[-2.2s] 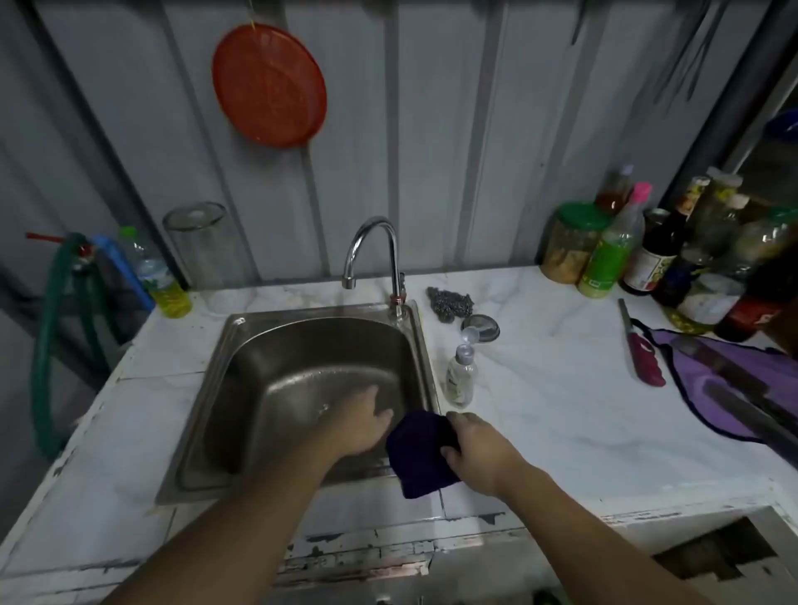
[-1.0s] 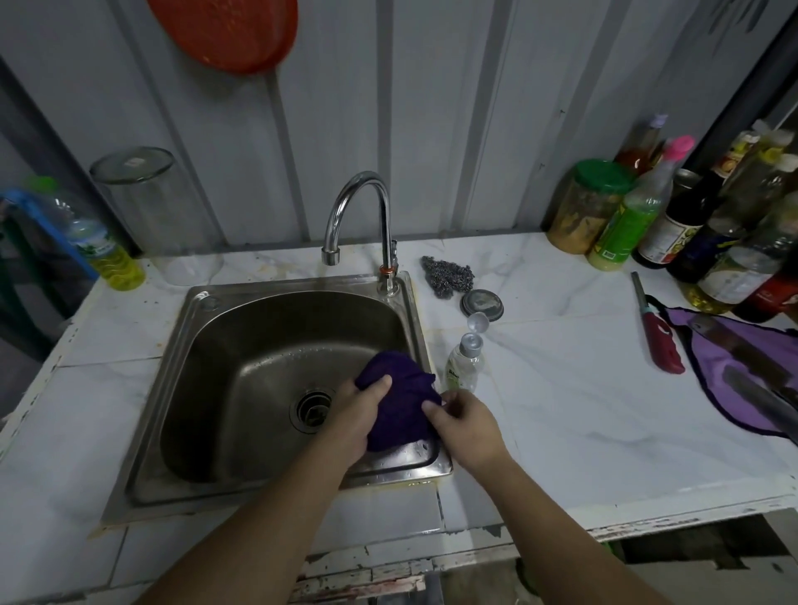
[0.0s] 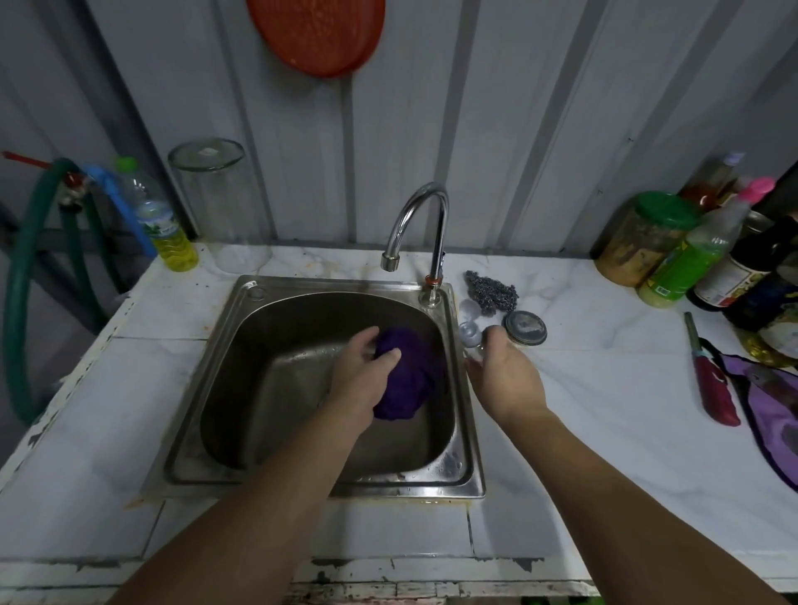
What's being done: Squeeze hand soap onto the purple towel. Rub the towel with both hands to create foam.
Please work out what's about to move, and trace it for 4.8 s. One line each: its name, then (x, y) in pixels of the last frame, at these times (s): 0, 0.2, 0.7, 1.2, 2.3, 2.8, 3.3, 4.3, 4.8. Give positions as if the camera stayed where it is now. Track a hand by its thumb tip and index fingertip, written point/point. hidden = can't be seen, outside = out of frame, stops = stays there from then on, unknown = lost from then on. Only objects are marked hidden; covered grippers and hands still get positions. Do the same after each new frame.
dark purple towel: (404, 373) (405, 376) (398, 370) (397, 372) (399, 369) (402, 370) (401, 371) (398, 372) (376, 379)
small clear flip-cap soap bottle: (475, 348) (460, 338) (438, 314) (432, 313) (433, 313) (433, 313) (501, 361) (506, 389) (506, 389)
left hand: (398, 350)/(386, 327) (390, 346)/(389, 325) (377, 349)/(378, 330) (375, 350)/(375, 332) (377, 348)/(379, 332) (379, 348)/(380, 332) (378, 353)/(378, 334) (375, 352)/(379, 330) (365, 335)/(363, 317)
right hand: (470, 359)/(486, 349) (476, 363)/(467, 337) (451, 309)/(440, 300) (441, 299)/(436, 293) (444, 304)/(437, 298) (453, 310)/(438, 296) (486, 365)/(506, 359) (431, 370)/(448, 358) (376, 315)/(373, 337)

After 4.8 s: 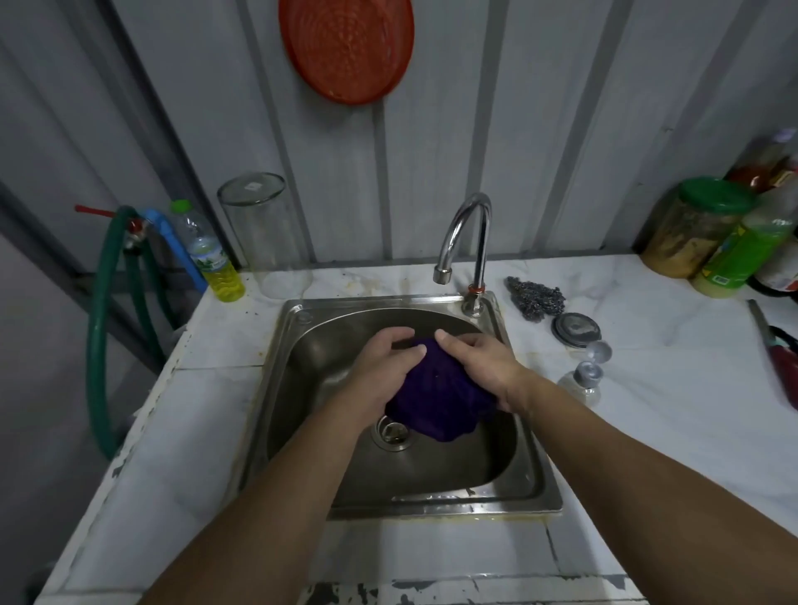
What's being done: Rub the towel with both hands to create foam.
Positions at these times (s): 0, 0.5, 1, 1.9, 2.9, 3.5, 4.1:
dark purple towel: (439, 393) (408, 377) (411, 363) (400, 395) (401, 403) (389, 404) (411, 390)
left hand: (425, 349)/(419, 332) (395, 329)/(406, 362) (391, 335)/(405, 352) (385, 348)/(392, 363) (392, 348)/(394, 359) (386, 342)/(393, 357) (400, 338)/(412, 353)
right hand: (434, 329)/(431, 351) (384, 384)/(413, 395) (401, 356)/(407, 389) (399, 354)/(404, 383) (399, 335)/(400, 370) (389, 349)/(387, 381) (426, 329)/(417, 357)

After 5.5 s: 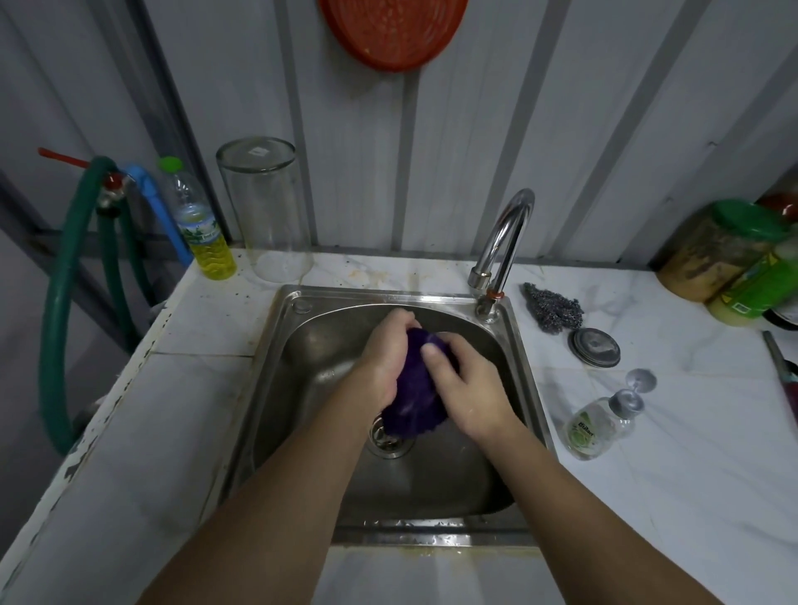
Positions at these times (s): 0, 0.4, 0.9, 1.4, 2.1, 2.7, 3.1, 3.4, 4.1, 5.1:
dark purple towel: (416, 385) (423, 376) (435, 393) (417, 365) (434, 375) (432, 369) (438, 375) (458, 389) (431, 381) (437, 383)
left hand: (416, 316)/(428, 335) (390, 341)/(425, 358) (424, 342)/(443, 356) (415, 342)/(430, 360) (401, 294)/(429, 336) (418, 348)/(432, 368) (422, 355)/(431, 360) (451, 355)/(466, 362) (425, 345)/(435, 358) (429, 345)/(442, 352)
right hand: (430, 341)/(424, 346) (454, 341)/(444, 338) (458, 330)/(447, 369) (432, 358)/(420, 394) (424, 383)/(412, 387) (402, 387)/(416, 407) (432, 370)/(427, 401) (477, 343)/(466, 372) (451, 353)/(440, 386) (459, 337)/(448, 370)

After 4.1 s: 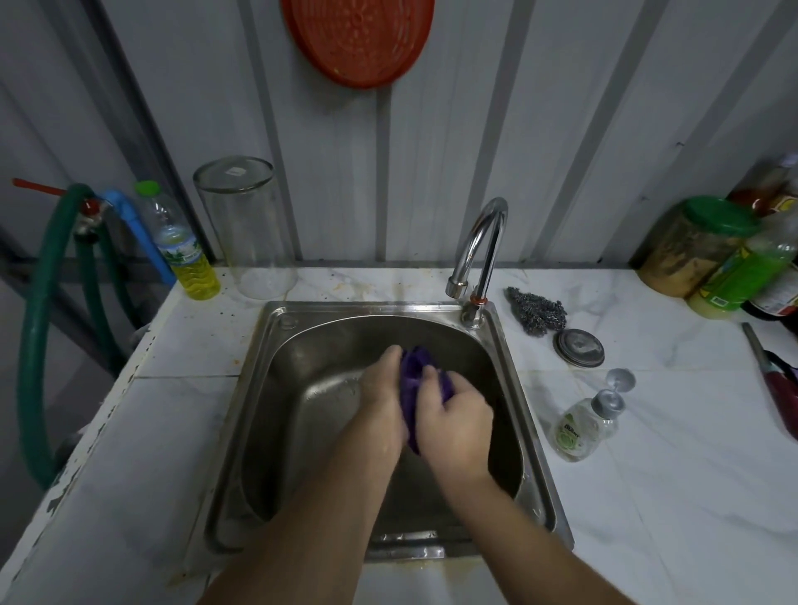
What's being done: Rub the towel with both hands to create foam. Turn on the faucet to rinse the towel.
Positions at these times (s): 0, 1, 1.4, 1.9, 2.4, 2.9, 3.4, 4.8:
dark purple towel: (414, 392) (421, 394) (429, 398) (419, 399) (423, 383) (414, 383) (441, 390) (464, 352)
left hand: (408, 356)/(418, 368) (411, 355)/(424, 362) (420, 356)/(439, 366) (407, 338)/(425, 366) (380, 326)/(419, 354) (398, 343)/(422, 359) (444, 367)/(458, 380) (449, 338)/(449, 313)
right hand: (431, 364)/(423, 396) (439, 347)/(430, 380) (451, 341)/(444, 366) (435, 345)/(404, 377) (439, 362)/(434, 360) (425, 346)/(418, 380) (465, 323)/(457, 348) (527, 282)/(490, 256)

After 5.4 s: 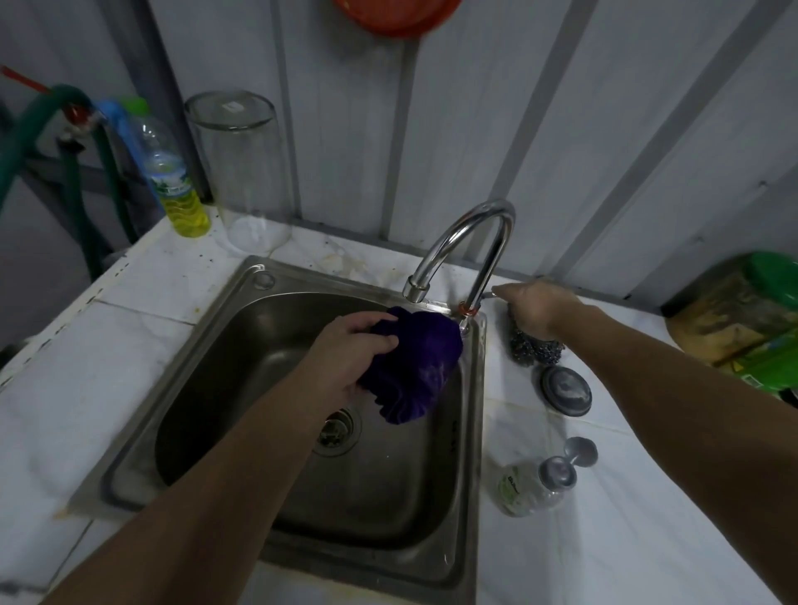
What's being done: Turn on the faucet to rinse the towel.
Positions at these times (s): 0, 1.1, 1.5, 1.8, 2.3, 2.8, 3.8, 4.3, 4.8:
dark purple towel: (415, 362) (386, 369) (383, 375) (389, 359) (406, 335) (376, 353) (383, 358) (377, 352) (384, 362)
left hand: (397, 345)/(405, 320) (377, 351)/(379, 320) (405, 389)/(399, 354) (404, 399)/(410, 362) (390, 375)/(385, 366) (350, 321)/(352, 323) (363, 314)/(371, 325) (376, 308)/(390, 344) (389, 293)/(396, 319)
right hand: (528, 308)/(492, 285) (398, 345)/(410, 340) (381, 331)/(384, 324) (370, 321)/(377, 309) (394, 310)/(397, 322) (392, 341)/(393, 329) (405, 352)/(411, 343) (344, 343)/(363, 349) (414, 325)/(397, 337)

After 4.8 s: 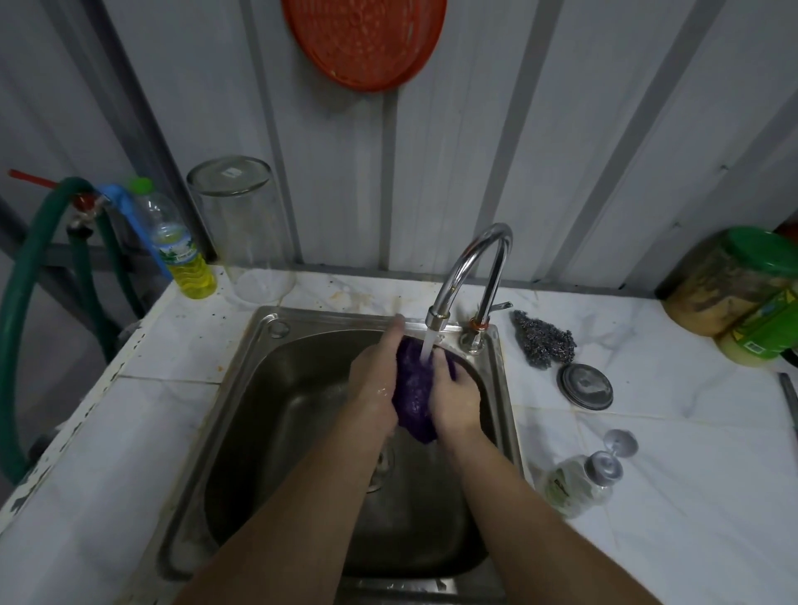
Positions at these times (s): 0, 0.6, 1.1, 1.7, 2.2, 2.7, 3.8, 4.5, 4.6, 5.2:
dark purple towel: (415, 389) (423, 386) (414, 368) (428, 380) (419, 393) (416, 396) (405, 388) (409, 392) (408, 398) (412, 389)
left hand: (411, 323)/(419, 346) (411, 354)/(429, 362) (400, 341)/(420, 351) (404, 357)/(415, 350) (394, 352)/(412, 371) (397, 333)/(413, 352) (407, 356)/(423, 369) (410, 349)/(413, 369) (405, 360)/(405, 370) (401, 337)/(400, 348)
right hand: (438, 349)/(422, 363) (436, 324)/(427, 351) (400, 338)/(401, 365) (438, 367)/(443, 359) (393, 403)/(394, 403) (431, 363)/(422, 383) (405, 331)/(407, 353) (417, 365)/(411, 362) (401, 383)/(397, 392) (433, 339)/(417, 375)

